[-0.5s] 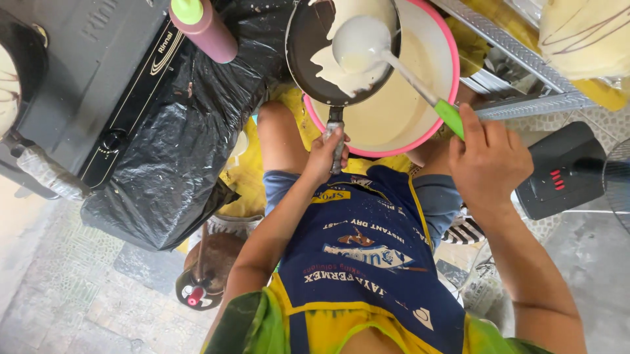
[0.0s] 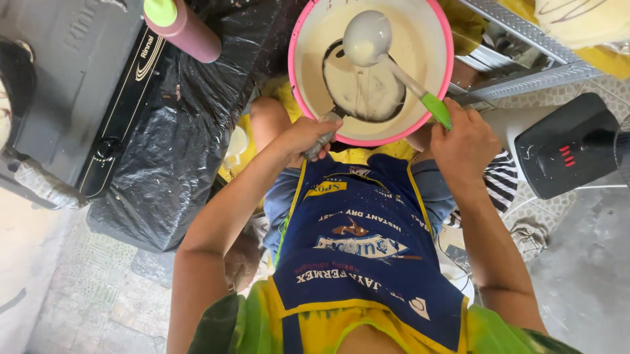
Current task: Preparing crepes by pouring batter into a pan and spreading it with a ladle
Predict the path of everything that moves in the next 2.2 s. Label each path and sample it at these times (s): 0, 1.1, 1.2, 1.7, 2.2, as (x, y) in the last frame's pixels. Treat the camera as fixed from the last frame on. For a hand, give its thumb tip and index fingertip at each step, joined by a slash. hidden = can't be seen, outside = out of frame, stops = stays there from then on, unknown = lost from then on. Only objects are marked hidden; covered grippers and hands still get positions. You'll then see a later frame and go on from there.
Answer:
small black frying pan: (363, 83) (377, 64) (379, 65) (360, 65) (375, 64)
metal ladle with green handle: (394, 69) (420, 61) (422, 55) (443, 65) (397, 120)
left hand: (341, 124)/(335, 140) (348, 145)/(339, 155) (348, 147)/(339, 156) (332, 136)/(318, 141) (320, 124)/(302, 124)
right hand: (438, 124)/(447, 101) (469, 125)/(476, 102) (467, 123)/(477, 102) (469, 125)/(482, 108) (423, 145)/(416, 134)

